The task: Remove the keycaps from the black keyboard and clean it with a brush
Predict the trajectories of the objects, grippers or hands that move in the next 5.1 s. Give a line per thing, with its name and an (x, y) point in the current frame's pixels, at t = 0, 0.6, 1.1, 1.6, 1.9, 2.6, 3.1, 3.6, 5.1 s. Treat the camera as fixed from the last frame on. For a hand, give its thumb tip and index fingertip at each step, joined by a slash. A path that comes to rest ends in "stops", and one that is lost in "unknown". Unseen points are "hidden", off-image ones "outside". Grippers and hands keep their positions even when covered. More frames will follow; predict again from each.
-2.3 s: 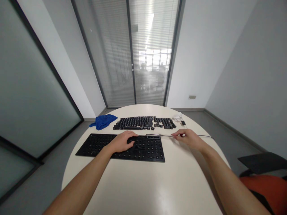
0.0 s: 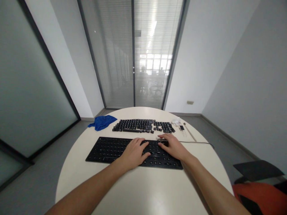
black keyboard base: (134, 152) (132, 149) (133, 147) (130, 146) stops
black keycap: hidden hidden (174, 131) (174, 131) (171, 137) (169, 145) (170, 150) (171, 152) (170, 155)
left hand: (150, 154)/(150, 143) (148, 150)/(147, 142) (147, 148)/(147, 141) (145, 148)/(145, 140) (145, 147)/(145, 140) (162, 154)/(162, 146) (164, 156)/(163, 146) (164, 156)/(164, 146) (166, 159)/(167, 155)
right hand: (159, 143)/(157, 137) (176, 134)/(174, 129) (175, 134)/(174, 133) (175, 134)/(175, 131) (174, 137)/(170, 134) (171, 150)/(167, 144) (172, 152)/(170, 153) (173, 158)/(171, 157) (176, 160)/(168, 155)

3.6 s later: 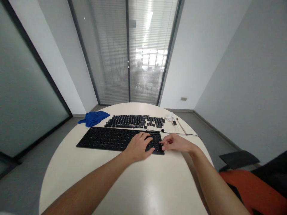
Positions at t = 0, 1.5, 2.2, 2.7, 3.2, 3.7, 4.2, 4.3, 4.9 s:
left hand: (154, 149)/(155, 139) (156, 151)/(158, 147) stops
right hand: (163, 149)/(162, 149) (165, 152)/(158, 147) (165, 152)/(161, 146) (164, 151)/(158, 144) (162, 152)/(157, 145) (163, 152)/(162, 148) (162, 153)/(161, 150) (162, 153)/(161, 150) (165, 133)/(161, 129)

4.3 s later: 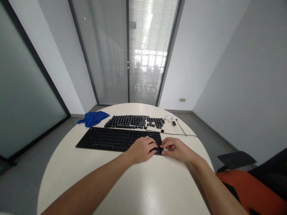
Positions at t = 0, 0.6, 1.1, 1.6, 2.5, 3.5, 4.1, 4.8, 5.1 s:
black keycap: (162, 131) (162, 131) (165, 132) (166, 133) (156, 144) (158, 144) (159, 150) stops
right hand: (162, 153)/(161, 150) (165, 134)/(161, 130) (166, 134)/(163, 131) (168, 133)/(164, 131) (158, 144)/(157, 143) (160, 144)/(159, 142) (160, 150)/(157, 136) (159, 152)/(156, 131) (160, 151)/(155, 132)

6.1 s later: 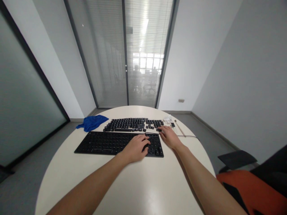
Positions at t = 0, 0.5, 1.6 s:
wide black keycap: (159, 130) (160, 129) (151, 147)
right hand: (161, 132)/(157, 129) (162, 130)/(160, 128) (152, 148)/(152, 148)

